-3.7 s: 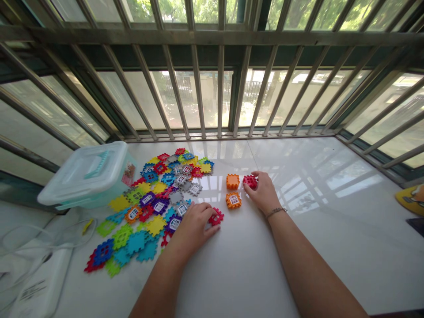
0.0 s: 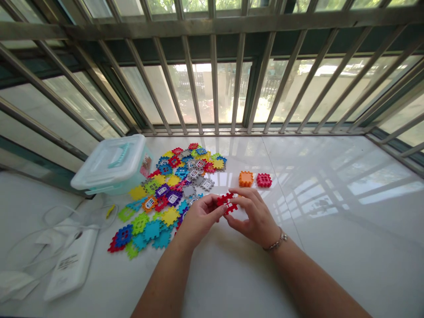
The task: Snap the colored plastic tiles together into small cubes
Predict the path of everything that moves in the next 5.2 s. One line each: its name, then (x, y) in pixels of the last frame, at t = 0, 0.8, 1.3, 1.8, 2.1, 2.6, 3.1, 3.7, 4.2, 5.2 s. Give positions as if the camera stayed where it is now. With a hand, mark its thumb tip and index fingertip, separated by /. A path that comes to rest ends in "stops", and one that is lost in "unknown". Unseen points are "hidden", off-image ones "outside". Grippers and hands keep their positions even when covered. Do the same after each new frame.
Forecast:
red plastic tile: (227, 204) (256, 179) (266, 178) stops
left hand: (231, 206)/(227, 205) (218, 194)/(218, 191) (218, 196)/(218, 194) (219, 196)/(218, 195) (219, 196)/(218, 196) (220, 197)/(219, 196) (213, 197)/(213, 199) (177, 196)/(167, 190) (169, 202)/(171, 195) (127, 236)/(128, 224)
right hand: (228, 213)/(229, 200) (253, 190)/(266, 178) (263, 182)/(272, 171) (263, 183)/(270, 172) stops

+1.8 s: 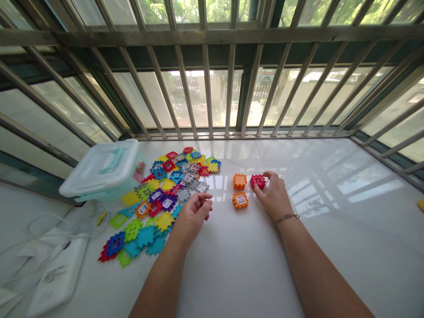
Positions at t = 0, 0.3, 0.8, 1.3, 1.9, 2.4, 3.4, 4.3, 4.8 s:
blue plastic tile: (115, 244) (115, 244) (115, 244) (115, 244) (115, 244) (115, 244) (118, 237) (170, 214) (170, 214)
left hand: (213, 199)/(212, 198) (212, 200)/(212, 199) (213, 200)/(213, 199) (207, 201)/(208, 202) (171, 201)/(161, 194) (163, 207)/(165, 200) (119, 243)/(120, 231) (167, 209)/(165, 209) (155, 202)/(159, 199)

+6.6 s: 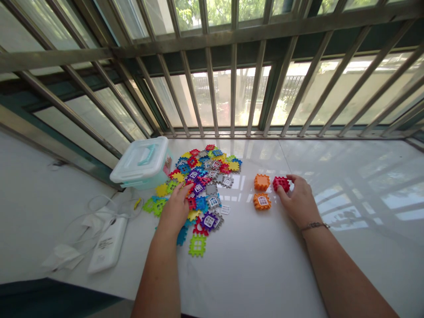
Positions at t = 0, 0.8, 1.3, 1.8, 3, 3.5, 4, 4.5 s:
red plastic tile: hidden (192, 202) (193, 204) (191, 203) (244, 207) (246, 211) (246, 209) (245, 203)
red plastic tile: hidden hidden hidden (190, 205) (244, 209) (246, 212) (245, 211) (243, 204)
left hand: (184, 199)/(193, 186) (197, 198)/(195, 192) (188, 191)/(186, 193) (200, 210)/(193, 205) (250, 214)/(250, 199) (251, 217)/(253, 202) (246, 214)/(250, 198) (244, 212)/(245, 190)
right hand: (279, 186)/(285, 177) (279, 185)/(285, 177) (278, 185)/(285, 177) (279, 186)/(286, 177) (251, 206)/(253, 199) (253, 205)/(252, 204) (242, 219)/(249, 201) (251, 211)/(253, 194)

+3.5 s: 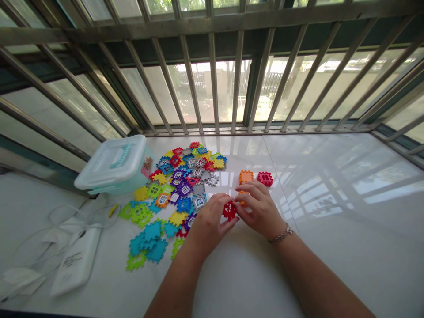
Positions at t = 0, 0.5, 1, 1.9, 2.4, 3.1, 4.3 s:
red plastic tile: (229, 209) (228, 208) (227, 202) (226, 204) (227, 200) (253, 178) (266, 176)
red plastic tile: (229, 211) (227, 210) (226, 203) (223, 203) (220, 199) (217, 202) (217, 202)
left hand: (235, 215)/(235, 200) (230, 212)/(233, 197) (228, 210)/(227, 188) (225, 208)/(223, 192) (224, 207)/(222, 191) (226, 205)/(220, 191) (224, 204)/(220, 192)
right hand: (236, 203)/(235, 202) (225, 219)/(231, 200) (234, 209)/(234, 192) (228, 214)/(230, 198) (233, 211)/(230, 195) (255, 191)/(263, 174) (265, 181)/(270, 170)

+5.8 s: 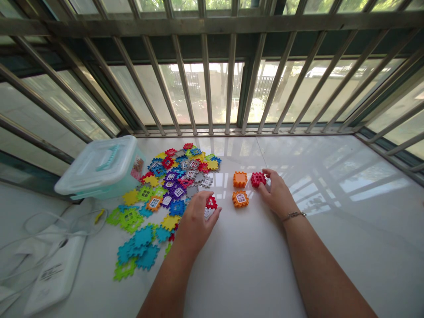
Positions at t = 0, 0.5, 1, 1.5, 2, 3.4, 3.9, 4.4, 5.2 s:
red plastic tile: (211, 204) (210, 201) (210, 204) (213, 203) (221, 206) (259, 179) stops
right hand: (259, 183)/(261, 170) (263, 182)/(262, 169) (234, 204)/(228, 198) (222, 218)/(225, 199) (222, 220)/(223, 201) (257, 183)/(263, 170) (256, 183)/(262, 169) (253, 184)/(256, 170) (252, 183)/(258, 168)

